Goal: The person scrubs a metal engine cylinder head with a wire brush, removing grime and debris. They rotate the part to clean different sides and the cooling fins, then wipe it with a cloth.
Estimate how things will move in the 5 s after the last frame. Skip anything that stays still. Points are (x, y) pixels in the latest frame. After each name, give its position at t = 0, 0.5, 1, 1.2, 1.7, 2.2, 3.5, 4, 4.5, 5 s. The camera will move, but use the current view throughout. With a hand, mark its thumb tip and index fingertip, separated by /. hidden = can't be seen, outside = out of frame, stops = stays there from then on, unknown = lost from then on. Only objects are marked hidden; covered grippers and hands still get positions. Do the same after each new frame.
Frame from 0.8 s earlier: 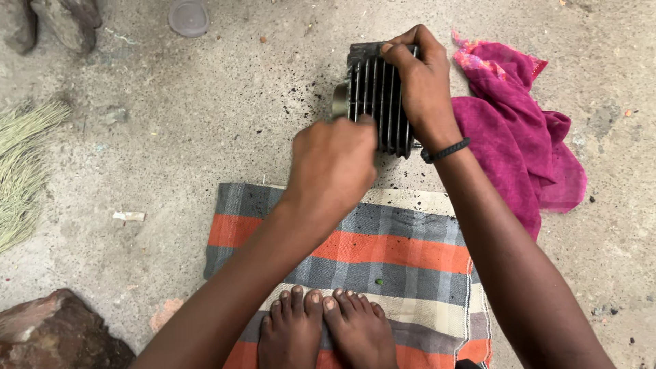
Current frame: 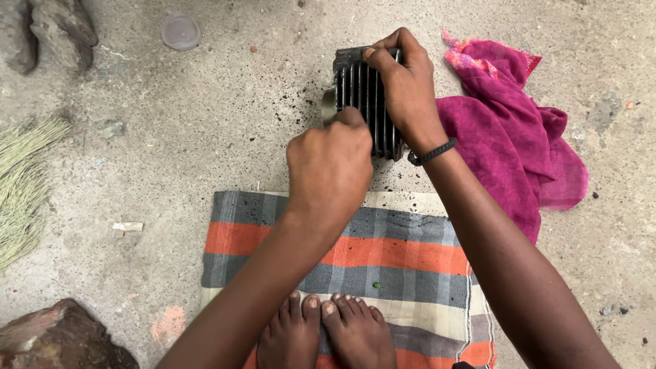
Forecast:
black finned engine cylinder: (366, 105) (368, 103) (369, 104) (368, 108) (375, 104) (396, 102) (381, 104) stops
flat metal scraper blade: hidden (309, 146) (333, 125) (342, 117) (333, 117) (344, 130) (359, 133) (358, 148) (356, 149) (349, 132)
left hand: (347, 144)/(344, 126) (317, 144)/(311, 144) (337, 141)/(331, 134) (332, 127)/(328, 121) (321, 134)/(324, 130) (342, 138)/(337, 139) (357, 155)/(359, 158) (348, 170)/(353, 164) (343, 171)/(351, 169) (352, 151)/(354, 147)
right hand: (373, 53)/(378, 57) (376, 52)/(380, 57) (374, 52)/(378, 57) (374, 56)/(381, 60) (389, 54)/(388, 57) (423, 52)/(417, 52) (407, 56)/(403, 57) (405, 55)/(403, 56) (401, 57)/(398, 58) (397, 56)/(397, 59)

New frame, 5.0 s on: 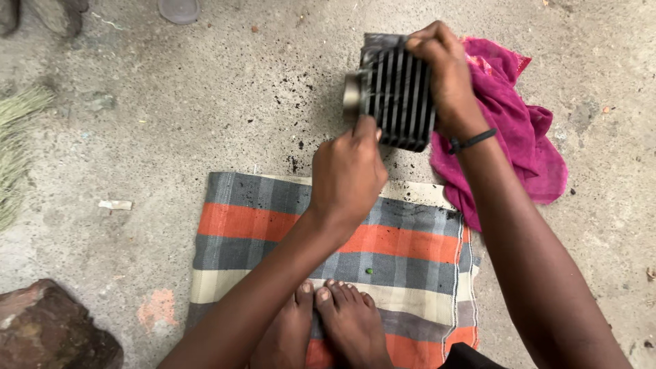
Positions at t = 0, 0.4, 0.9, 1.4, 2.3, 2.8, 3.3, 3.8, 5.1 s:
flat metal scraper blade: (367, 119) (357, 152) (354, 155) (350, 157) (344, 156) (379, 150) (375, 133) (371, 118) (370, 109)
left hand: (369, 139)/(371, 135) (347, 161)/(354, 156) (349, 146)/(358, 147) (345, 168)/(338, 175) (355, 158)/(347, 164) (372, 163)/(368, 164) (362, 178)/(358, 181) (345, 143)/(351, 138) (328, 99)/(329, 112)
right hand: (419, 45)/(418, 47) (405, 47)/(405, 49) (406, 52)/(404, 52) (405, 52)/(403, 54) (401, 52)/(400, 54) (400, 50)/(399, 57) (408, 37)/(413, 64) (408, 37)/(410, 62) (406, 40)/(402, 59)

